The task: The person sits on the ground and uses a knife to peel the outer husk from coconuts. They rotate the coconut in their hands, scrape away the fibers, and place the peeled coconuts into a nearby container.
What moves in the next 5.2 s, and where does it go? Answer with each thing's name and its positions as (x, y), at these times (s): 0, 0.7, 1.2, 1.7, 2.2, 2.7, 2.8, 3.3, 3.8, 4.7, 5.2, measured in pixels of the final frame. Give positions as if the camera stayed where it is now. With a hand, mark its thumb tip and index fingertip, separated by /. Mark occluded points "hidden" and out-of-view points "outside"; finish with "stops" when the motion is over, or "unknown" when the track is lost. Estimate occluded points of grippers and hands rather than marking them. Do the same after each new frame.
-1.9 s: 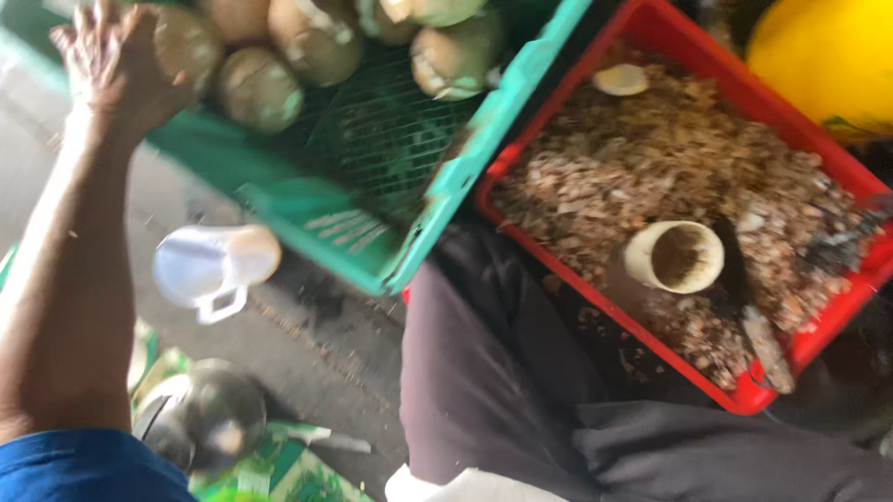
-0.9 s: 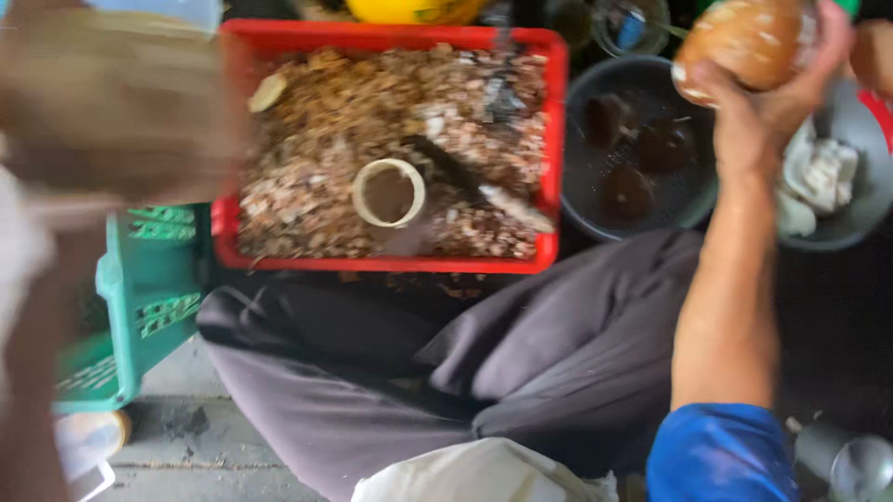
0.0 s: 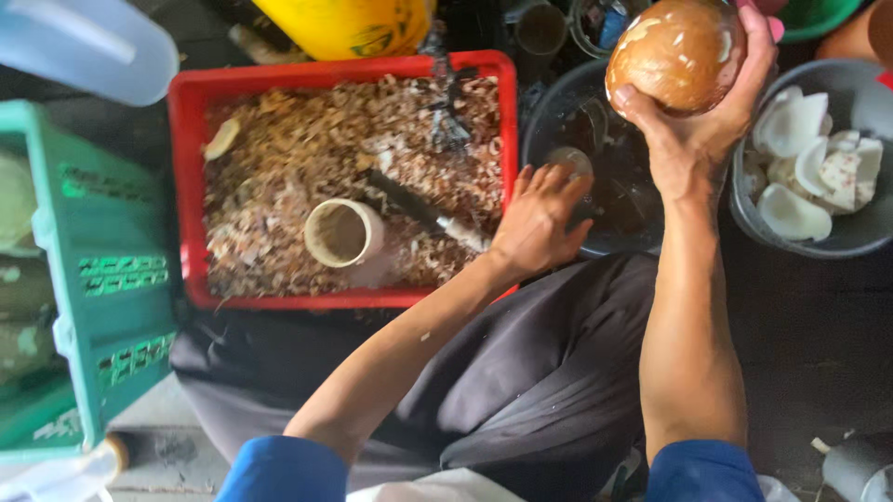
glossy brown coconut: (677, 59) (351, 213) (337, 227) (361, 214) (359, 215) (367, 206) (368, 205) (363, 205) (365, 212) (356, 221) (373, 213)
dull tan coconut: (568, 172) (546, 194) stops
large dark-bladed knife: (433, 216) (450, 196) (458, 188) (427, 159) (422, 167) (377, 225) (377, 223) (429, 193) (354, 229) (459, 149) (389, 203)
left hand: (583, 226)/(583, 174) (387, 275)/(308, 179) (378, 269)/(311, 182) (400, 253)/(332, 173) (388, 252)/(340, 177) (396, 239)/(347, 172) (396, 238)/(347, 171) (348, 215)/(352, 167) (395, 245)/(350, 177) (390, 245)/(349, 176) (403, 243)/(360, 175)
right hand: (620, 102)/(735, 16) (420, 202)/(396, 163) (491, 224)/(506, 201) (454, 207)/(473, 204) (439, 230)/(465, 206) (416, 250)/(434, 238) (418, 246)/(437, 236) (453, 200)/(472, 196) (396, 247)/(422, 237) (470, 178)/(492, 178) (432, 227)/(459, 225)

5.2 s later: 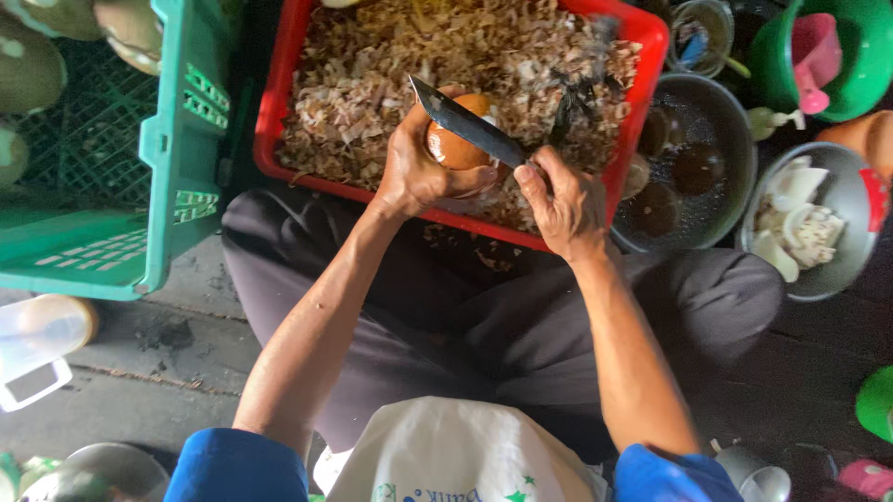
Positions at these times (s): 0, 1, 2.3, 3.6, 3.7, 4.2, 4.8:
large dark-bladed knife: (481, 132) (543, 115) (540, 118) (498, 154) (531, 136) (469, 142) (471, 146)
left hand: (491, 176)/(464, 93) (489, 210)/(430, 88) (494, 201)/(449, 98) (492, 175)/(451, 89) (482, 175)/(446, 90) (485, 189)/(451, 94) (505, 184)/(467, 95)
right hand: (526, 169)/(538, 178) (566, 154)/(556, 182) (564, 145)/(578, 160) (540, 176)/(558, 179) (564, 160)/(573, 174) (518, 171)/(534, 179) (524, 167)/(551, 172)

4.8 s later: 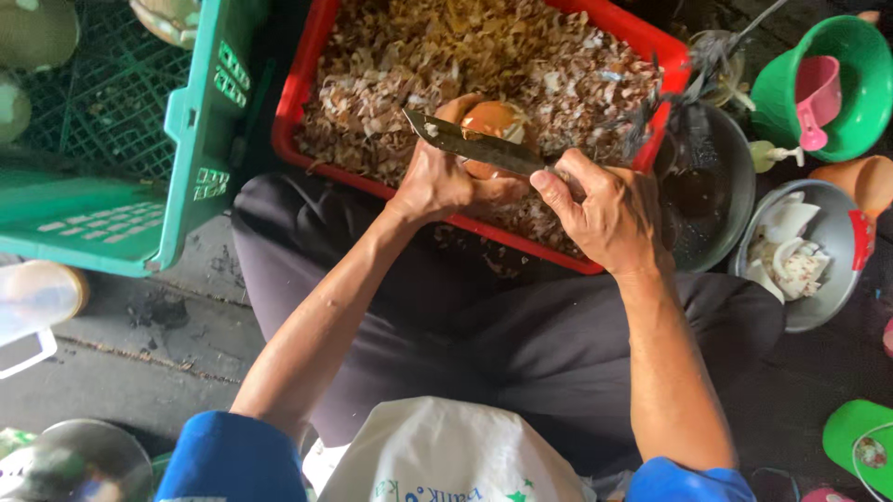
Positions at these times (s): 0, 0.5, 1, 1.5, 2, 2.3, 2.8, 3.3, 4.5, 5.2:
glossy brown coconut: (498, 141) (493, 147) (479, 125) (488, 155) (486, 139) (485, 139) (487, 147) (487, 145) (489, 151) (496, 146)
large dark-bladed knife: (488, 151) (616, 105) (581, 84) (514, 131) (489, 175) (487, 174) (535, 144) (509, 152) (527, 122) (514, 153)
left hand: (517, 192)/(488, 99) (512, 210)/(469, 84) (504, 160)/(447, 81) (516, 202)/(455, 94) (512, 198)/(470, 88) (505, 192)/(463, 88) (505, 200)/(468, 93) (510, 200)/(476, 96) (510, 209)/(442, 92) (513, 196)/(473, 97)
right hand: (540, 177)/(565, 184) (637, 134)/(619, 168) (584, 151)/(557, 173) (543, 170)/(536, 197) (524, 202)/(550, 203) (523, 202)/(548, 200) (566, 174)/(581, 194) (539, 182)/(562, 194) (556, 169)/(554, 195) (552, 179)/(578, 191)

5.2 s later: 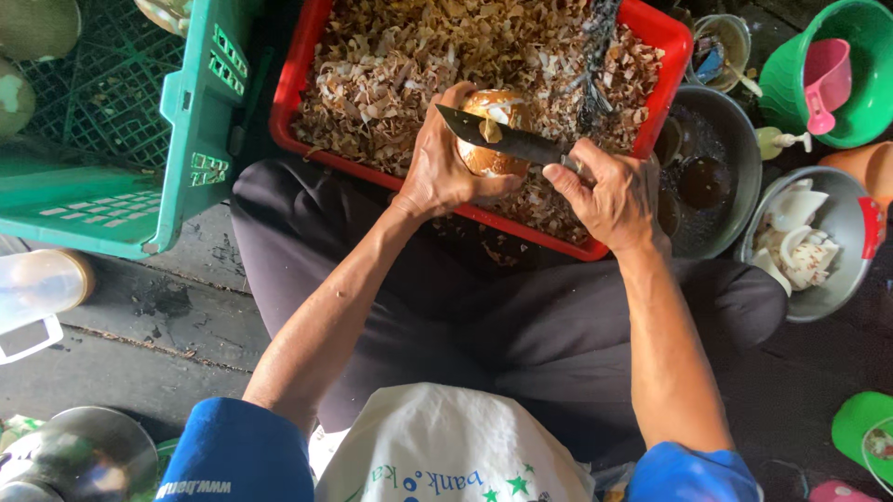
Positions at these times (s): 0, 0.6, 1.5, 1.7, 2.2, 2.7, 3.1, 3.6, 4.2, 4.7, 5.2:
glossy brown coconut: (495, 134) (497, 131) (496, 149) (496, 161) (490, 149) (492, 130) (482, 140) (462, 142) (458, 146) (471, 138) (474, 133)
large dark-bladed knife: (513, 141) (511, 155) (519, 140) (581, 118) (539, 141) (560, 148) (590, 60) (606, 89) stops
small metal peeling knife: hidden hidden hidden hidden hidden hidden hidden hidden (548, 157) (502, 107) (474, 105)
left hand: (512, 184)/(472, 85) (519, 188)/(470, 79) (511, 206)/(483, 92) (498, 214)/(485, 97) (518, 213)/(453, 89) (517, 180)/(463, 79) (508, 193)/(453, 85) (481, 195)/(436, 85) (472, 203)/(450, 82) (509, 195)/(442, 91) (496, 178)/(466, 86)
right hand: (551, 166)/(579, 178) (544, 181)/(571, 189) (565, 173)/(585, 191) (596, 153)/(609, 175) (564, 179)/(581, 195) (592, 165)/(607, 179) (605, 103)/(611, 128) (549, 175)/(558, 168) (542, 176)/(551, 137) (522, 156)/(516, 141) (510, 130)/(506, 123)

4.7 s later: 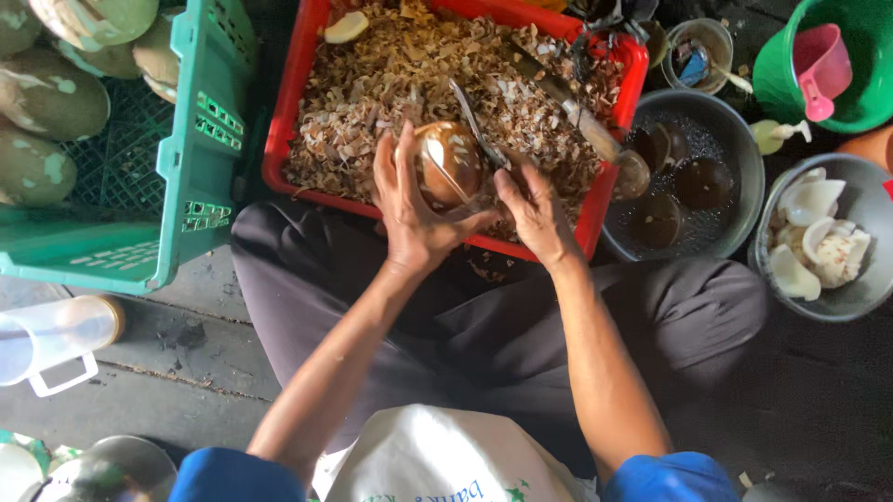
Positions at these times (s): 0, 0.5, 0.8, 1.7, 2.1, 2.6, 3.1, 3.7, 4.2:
small metal peeling knife: (479, 132) (448, 134) (419, 136) (429, 132) (441, 132) (480, 124) (463, 129) (418, 143) (452, 130)
left hand: (490, 213)/(413, 126) (479, 199)/(439, 118) (481, 193)/(437, 114) (478, 179)/(440, 114) (480, 176)/(434, 113) (481, 191)/(433, 117) (475, 198)/(427, 108) (481, 195)/(437, 113) (475, 191)/(428, 110)
right hand: (501, 176)/(497, 162) (482, 153)/(480, 147) (454, 143)/(453, 139) (455, 141)/(456, 134) (463, 147)/(465, 148) (493, 143)/(490, 127) (479, 154)/(474, 149) (453, 144)/(452, 136) (477, 140)/(476, 130)

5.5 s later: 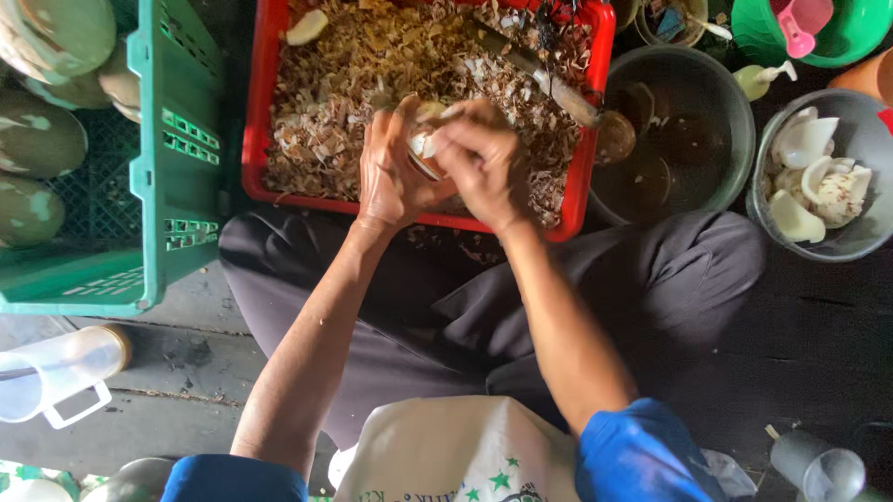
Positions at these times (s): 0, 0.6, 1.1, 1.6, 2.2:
small metal peeling knife: hidden (459, 115) (460, 96) (473, 106) (474, 127)
left hand: (454, 168)/(409, 97) (461, 184)/(410, 94) (471, 173)/(409, 100) (468, 181)/(411, 106) (439, 203)/(411, 94)
right hand: (443, 132)/(439, 132) (464, 137)/(459, 127) (460, 123)/(458, 122) (474, 139)/(471, 126) (478, 125)/(471, 122)

